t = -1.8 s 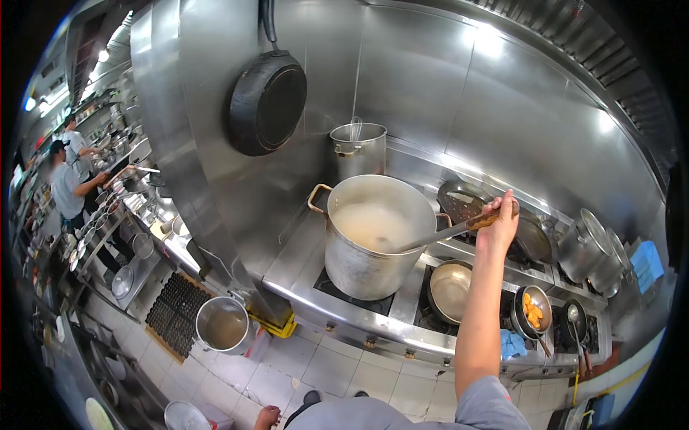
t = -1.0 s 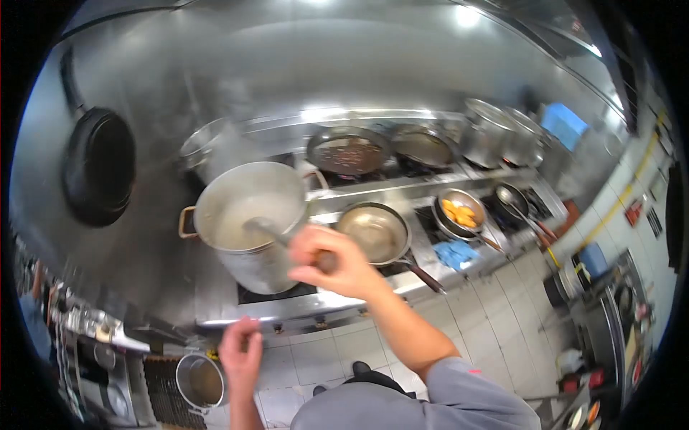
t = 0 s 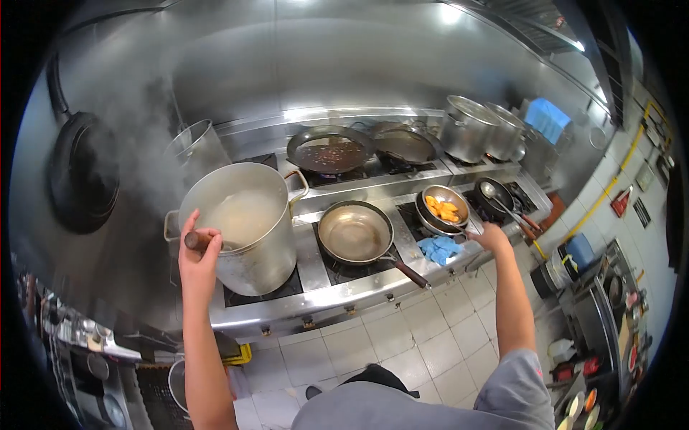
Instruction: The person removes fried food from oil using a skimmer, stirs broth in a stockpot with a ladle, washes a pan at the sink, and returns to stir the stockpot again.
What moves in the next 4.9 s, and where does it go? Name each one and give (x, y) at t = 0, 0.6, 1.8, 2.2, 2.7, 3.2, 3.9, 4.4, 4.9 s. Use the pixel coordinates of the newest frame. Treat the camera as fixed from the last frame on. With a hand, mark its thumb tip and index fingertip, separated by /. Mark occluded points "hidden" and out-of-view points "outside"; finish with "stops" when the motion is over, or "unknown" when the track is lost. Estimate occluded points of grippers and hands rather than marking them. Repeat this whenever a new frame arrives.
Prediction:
long ladle with wooden handle: (219, 244) (200, 244) stops
mesh skimmer with wooden handle: (446, 207) (452, 205) (339, 290) hidden hidden hidden hidden (349, 351) (451, 189)
golden fried food pieces: (442, 209) (455, 203) (367, 361) hidden hidden hidden hidden hidden hidden
left hand: (220, 238)/(201, 210) (332, 376)/(319, 369) outside outside outside unknown
right hand: (469, 233)/(484, 226) (473, 244)/(474, 247) (496, 307)/(481, 294) outside unknown

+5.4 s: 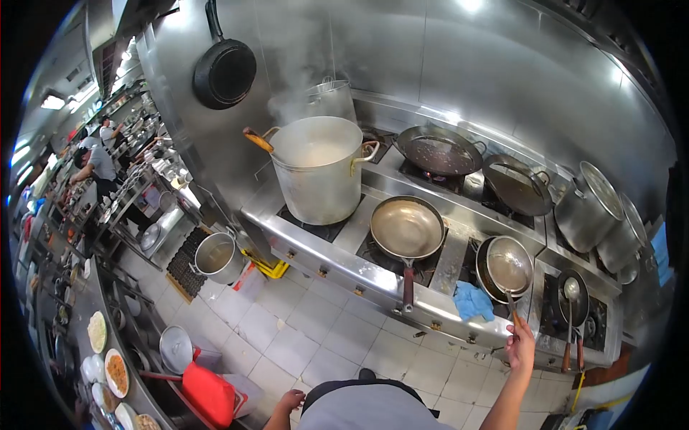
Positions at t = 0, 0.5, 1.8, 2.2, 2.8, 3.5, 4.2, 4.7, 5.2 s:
large steel frying pan with dark red handle: (407, 228) (407, 228) (410, 249) (410, 246) (566, 362) hidden hidden hidden hidden
left hand: (304, 392)/(303, 392) (294, 372)/(294, 369) (324, 354)/(324, 352) (324, 351)/(325, 352) (395, 412)/(393, 410) outside unknown
right hand: (519, 325)/(522, 315) (486, 355)/(468, 353) (394, 307)/(395, 312) (388, 312)/(391, 315) outside unknown

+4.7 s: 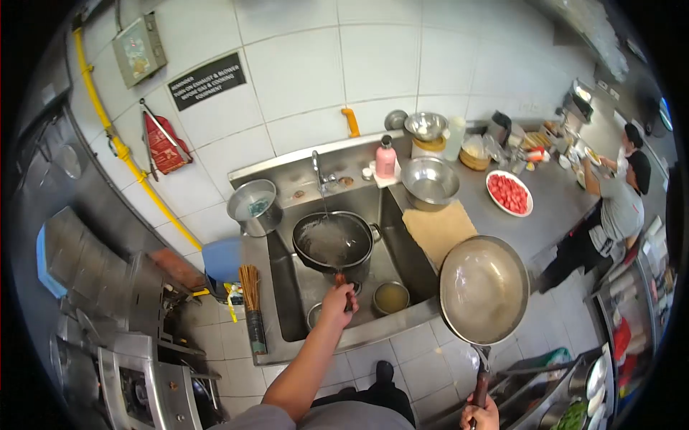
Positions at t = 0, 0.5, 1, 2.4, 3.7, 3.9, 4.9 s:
large steel frying pan with dark red handle: (483, 290) (422, 224) (351, 238) (316, 244) (317, 241) (315, 251) hidden
black frying pan with orange-brown handle: (332, 241) (310, 260) (230, 263) (121, 395) stops
left hand: (351, 283)/(348, 285) (325, 345)/(312, 329) (293, 373)/(267, 359) (139, 404)/(144, 404) outside outside outside
right hand: (473, 407)/(473, 400) (471, 324)/(466, 317) (402, 294)/(401, 291) (354, 301)/(364, 289) (351, 301)/(358, 304) (344, 289)/(351, 277) unknown

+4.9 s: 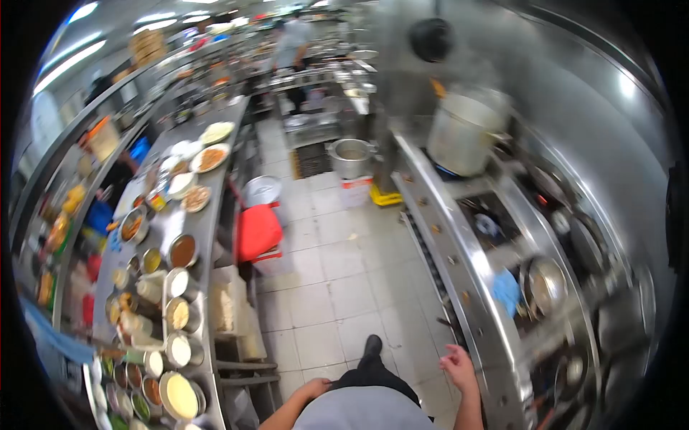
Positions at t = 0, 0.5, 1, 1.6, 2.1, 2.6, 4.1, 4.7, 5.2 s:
long ladle with wooden handle: (442, 94) (442, 94) (442, 94) (461, 94) (465, 97) (446, 95) hidden (459, 96) (464, 98)
left hand: (331, 386)/(331, 383) (318, 326)/(318, 321) (281, 267)/(282, 269) (305, 193)/(305, 197) (328, 193)/(327, 199) (324, 188)/(324, 192) unknown
right hand: (443, 358)/(446, 345) (447, 127)/(454, 116) (436, 82)/(453, 76) (473, 67)/(479, 72) (478, 74)/(478, 79) (448, 86)/(449, 93) unknown

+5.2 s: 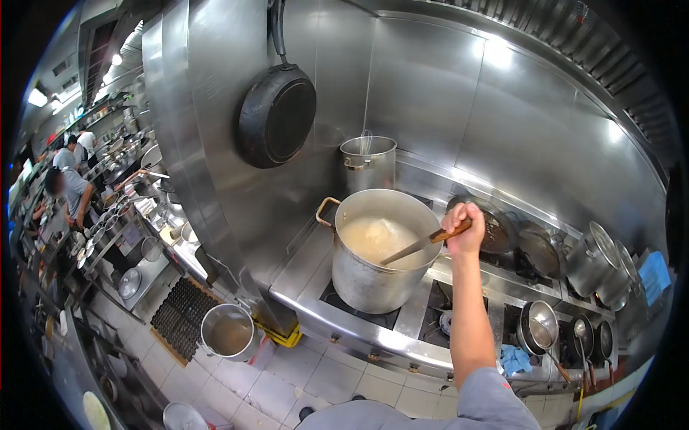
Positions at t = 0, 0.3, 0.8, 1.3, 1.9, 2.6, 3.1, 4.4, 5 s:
long ladle with wooden handle: (417, 246) (449, 234) (436, 241) (435, 253) (427, 244) (451, 261) (440, 262) (404, 264) (427, 262)
right hand: (472, 205)/(464, 216) (523, 215)/(509, 231) (467, 256)/(462, 270) (510, 203)/(499, 216) (453, 247)/(452, 259) (548, 251)/(535, 262) (470, 298)/(477, 275) (429, 266)/(430, 269) (468, 304)/(463, 295)

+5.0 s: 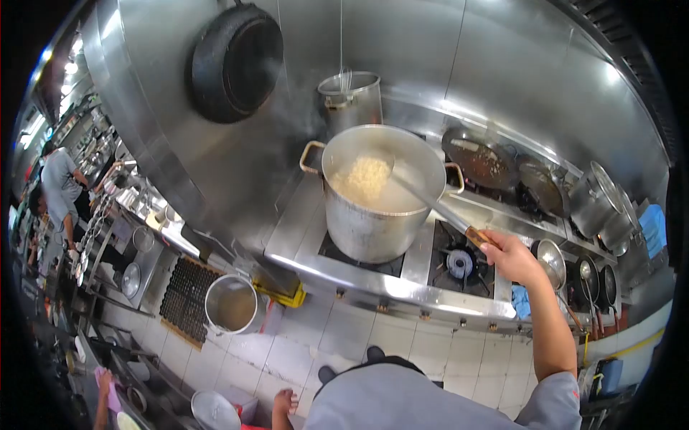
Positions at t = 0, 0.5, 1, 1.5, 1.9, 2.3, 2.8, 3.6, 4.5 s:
long ladle with wooden handle: (433, 203) (450, 201) (429, 194) (393, 204) (424, 193) (427, 202) (399, 198) (387, 191) (396, 197)
left hand: (290, 388)/(292, 388) (288, 391)/(290, 391) (299, 405)/(300, 404) (291, 401)/(294, 402) (294, 396)/(295, 395) (282, 386)/(284, 386) (285, 391)/(287, 391) (283, 372)/(285, 370) (294, 354)/(295, 351)
right hand: (484, 251)/(476, 239) (497, 239)/(485, 215) (454, 184)/(450, 182) (419, 205)/(419, 210) (469, 228)/(459, 208) (468, 214)/(456, 209) (413, 208)/(413, 207) (419, 201)/(417, 196) (420, 202)/(417, 197)

